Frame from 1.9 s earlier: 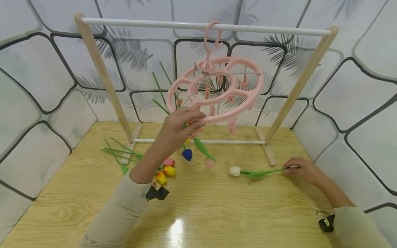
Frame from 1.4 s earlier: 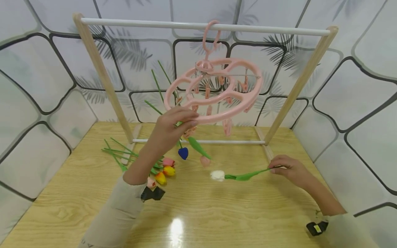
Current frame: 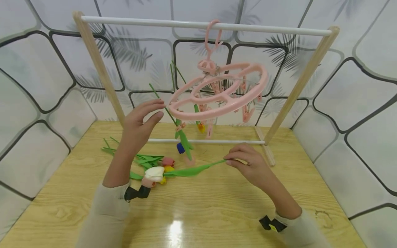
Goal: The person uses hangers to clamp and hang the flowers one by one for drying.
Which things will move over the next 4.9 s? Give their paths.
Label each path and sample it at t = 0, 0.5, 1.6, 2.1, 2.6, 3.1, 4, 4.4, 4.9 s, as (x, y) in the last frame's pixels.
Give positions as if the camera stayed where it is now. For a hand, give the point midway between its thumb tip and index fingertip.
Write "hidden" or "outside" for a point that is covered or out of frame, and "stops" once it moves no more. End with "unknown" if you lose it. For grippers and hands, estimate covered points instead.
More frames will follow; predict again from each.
white artificial tulip: (202, 169) (194, 172) (215, 190) (214, 188) (209, 179) (207, 167) (216, 165) (218, 167) (219, 169)
left hand: (165, 111) (187, 137) (223, 176) (223, 175) (215, 169) (206, 156) (208, 145) (219, 133) (227, 129)
right hand: (226, 163) (217, 163) (229, 173) (225, 170) (234, 165) (212, 164) (216, 165) (219, 169) (218, 171)

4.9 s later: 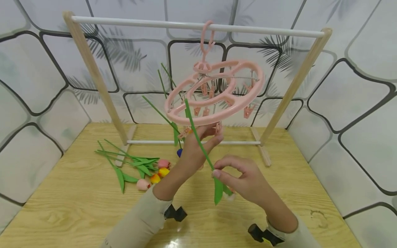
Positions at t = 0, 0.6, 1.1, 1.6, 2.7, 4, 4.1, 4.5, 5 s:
white artificial tulip: (214, 170) (214, 170) (212, 165) (216, 161) (210, 153) stops
left hand: (222, 130) (220, 131) (216, 133) (215, 134) (205, 133) stops
right hand: (214, 173) (214, 173) (214, 168) (217, 163) (213, 155) stops

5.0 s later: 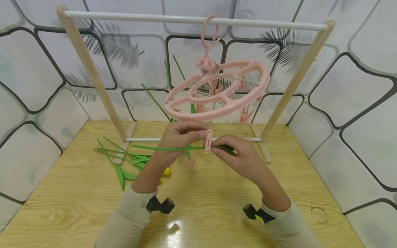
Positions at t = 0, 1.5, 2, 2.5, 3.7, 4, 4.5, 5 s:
white artificial tulip: (210, 148) (205, 140) (191, 142) stops
light pink artificial tulip: (116, 167) (116, 167) (116, 167) (116, 167) (116, 167) (116, 167) (116, 167) (106, 169)
left hand: (206, 132) (175, 130) (152, 143) (137, 152) (118, 162) (111, 159) (107, 155) (108, 155)
right hand: (211, 150) (217, 148) (245, 115) (242, 104) (238, 112) stops

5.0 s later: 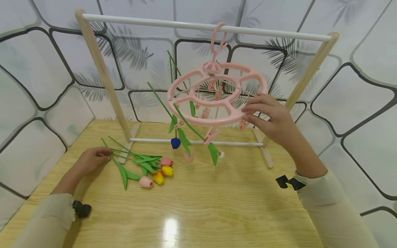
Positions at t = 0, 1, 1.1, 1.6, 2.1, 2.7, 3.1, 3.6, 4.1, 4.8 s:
light pink artificial tulip: (120, 165) (121, 168) (120, 169) (117, 177) (117, 175) (134, 175) (160, 172) (187, 174) (201, 167) (217, 163)
left hand: (113, 154) (111, 158) (110, 159) (100, 170) (99, 170) (119, 169) (139, 170) (165, 170) (176, 164) (192, 162)
right hand: (243, 116) (241, 115) (241, 115) (241, 115) (240, 115) (238, 116) (235, 116) (235, 112) (238, 111) (243, 142)

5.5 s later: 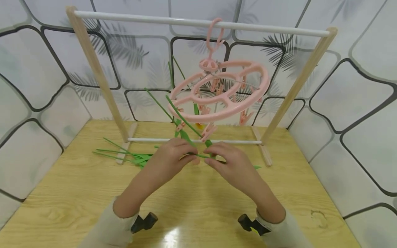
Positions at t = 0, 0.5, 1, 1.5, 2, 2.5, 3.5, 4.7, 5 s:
light pink artificial tulip: (209, 158) (207, 157) (205, 158) (215, 156) (215, 153) (213, 155) (210, 155) (210, 160) (209, 160)
left hand: (198, 159) (196, 158) (198, 158) (197, 158) (211, 159) (211, 159) (207, 159) (211, 165) (209, 164)
right hand: (203, 158) (203, 160) (203, 161) (211, 154) (216, 151) (212, 152) (262, 95) (232, 107) (216, 103)

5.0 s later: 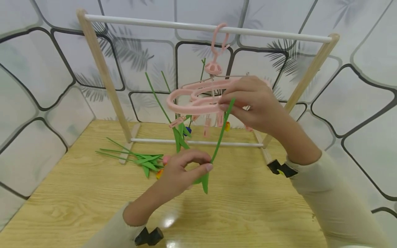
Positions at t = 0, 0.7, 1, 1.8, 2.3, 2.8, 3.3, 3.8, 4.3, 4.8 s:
light pink artificial tulip: (212, 162) (201, 155) (200, 155) (199, 151) (198, 151) (198, 149) (195, 142) (198, 133) (197, 132) (194, 129)
left hand: (211, 166) (201, 157) (200, 156) (198, 153) (198, 153) (197, 151) (195, 141) (198, 133) (197, 132) (194, 131)
right hand: (219, 107) (212, 104) (222, 98) (220, 123) (212, 121) (211, 126) (217, 125) (222, 121) (218, 122) (219, 125)

